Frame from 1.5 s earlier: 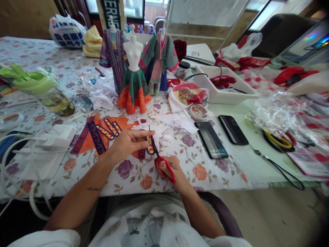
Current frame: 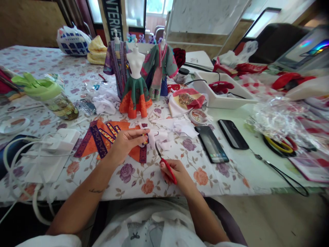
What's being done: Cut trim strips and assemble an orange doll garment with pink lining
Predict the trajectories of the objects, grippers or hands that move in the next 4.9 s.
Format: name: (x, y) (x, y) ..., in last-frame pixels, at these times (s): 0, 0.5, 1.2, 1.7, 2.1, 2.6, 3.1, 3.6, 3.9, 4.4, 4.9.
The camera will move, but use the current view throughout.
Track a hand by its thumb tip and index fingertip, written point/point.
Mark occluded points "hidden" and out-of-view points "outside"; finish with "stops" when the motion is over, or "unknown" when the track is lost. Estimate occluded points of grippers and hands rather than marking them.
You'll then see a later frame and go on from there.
red-handled scissors: (165, 165) (168, 163) (166, 172) (164, 170) (168, 143) (170, 164) (160, 163) (159, 162) stops
purple and yellow patterned trim strip: (145, 139) (145, 143) (149, 145) (151, 147) (129, 122) (144, 133) (142, 139) (145, 141) stops
left hand: (148, 138)/(148, 129) (150, 143)/(151, 138) (151, 145)/(153, 135) (153, 147)/(154, 135) (135, 127)/(131, 114) (146, 135)/(148, 130) (146, 136)/(147, 130) (149, 139)/(149, 130) (150, 139)/(149, 130) stops
right hand: (158, 161)/(166, 175) (164, 168)/(173, 174) (164, 170)/(163, 181) (161, 168)/(161, 179) (167, 145)/(173, 151) (167, 160)/(167, 172) (157, 161)/(154, 173) (155, 159)/(152, 171) (154, 158)/(151, 170) (151, 158)/(154, 169) (151, 160)/(156, 168)

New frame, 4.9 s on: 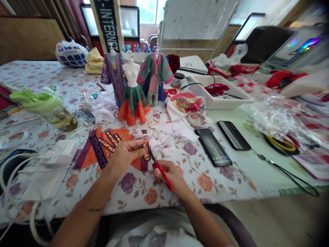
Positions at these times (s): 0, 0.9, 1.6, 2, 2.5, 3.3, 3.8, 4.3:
right hand: (152, 169)/(158, 176) (156, 166)/(162, 179) (158, 166)/(163, 179) (157, 166)/(164, 178) (157, 170)/(166, 179) (157, 170)/(166, 178) stops

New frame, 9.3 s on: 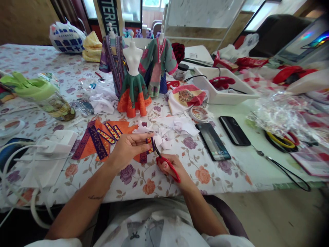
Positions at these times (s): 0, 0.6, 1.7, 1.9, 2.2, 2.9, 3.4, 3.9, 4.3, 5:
right hand: (162, 162)/(165, 171) (162, 161)/(165, 170) (164, 163)/(170, 172) (164, 167)/(173, 170) (162, 159)/(165, 170) (160, 158)/(163, 170) (160, 158)/(163, 169) (162, 158)/(165, 170) stops

